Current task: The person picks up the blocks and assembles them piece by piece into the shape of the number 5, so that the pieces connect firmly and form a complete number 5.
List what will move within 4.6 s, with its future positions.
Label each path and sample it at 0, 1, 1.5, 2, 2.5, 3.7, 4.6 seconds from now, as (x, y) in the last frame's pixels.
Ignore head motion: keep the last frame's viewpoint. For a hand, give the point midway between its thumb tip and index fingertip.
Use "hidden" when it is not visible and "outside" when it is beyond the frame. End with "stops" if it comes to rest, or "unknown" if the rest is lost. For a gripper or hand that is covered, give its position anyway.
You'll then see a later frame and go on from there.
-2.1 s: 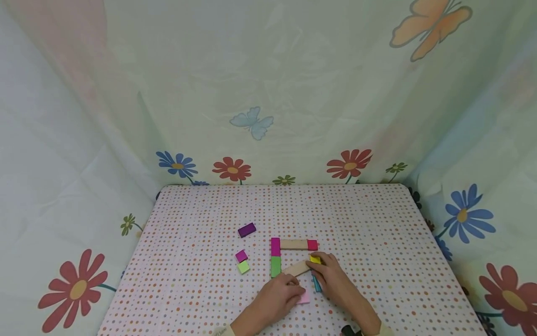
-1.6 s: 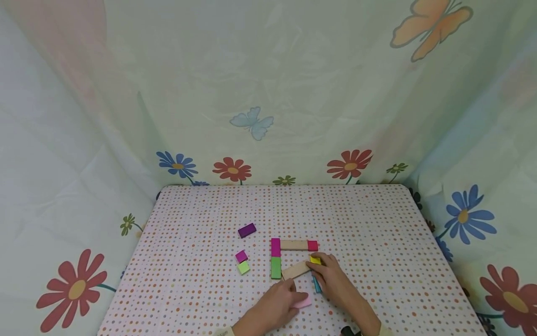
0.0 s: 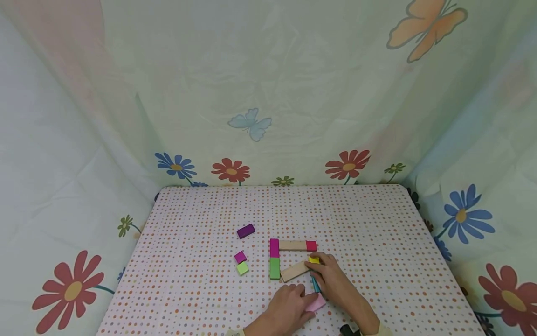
purple rectangular block: (246, 231) (246, 231) (246, 231) (247, 230) (249, 233) (282, 310) (285, 310)
left hand: (329, 306) (289, 254) (260, 231) (260, 229) (262, 233) (297, 312) (293, 311)

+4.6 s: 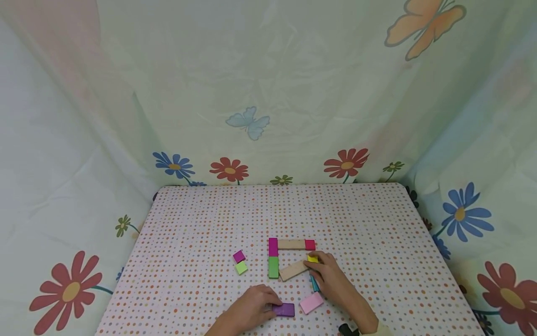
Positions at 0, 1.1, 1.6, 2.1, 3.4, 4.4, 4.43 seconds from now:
left hand: (292, 311) (298, 309) (298, 309) (299, 311) (258, 256) stops

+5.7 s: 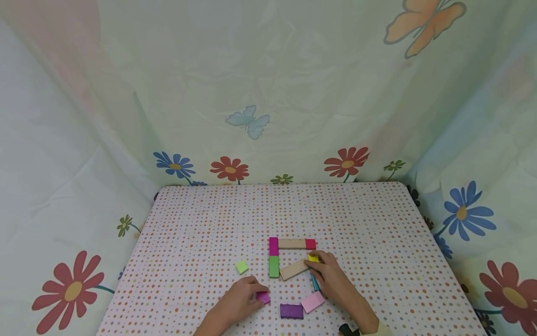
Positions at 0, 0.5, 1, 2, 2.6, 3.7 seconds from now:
small magenta square block: (263, 298) (273, 304) stops
small lime green square block: (242, 267) (242, 267) (242, 267) (246, 272) (259, 289) (264, 296)
left hand: (279, 298) (288, 305) (278, 283) (262, 272) (274, 292) (279, 296)

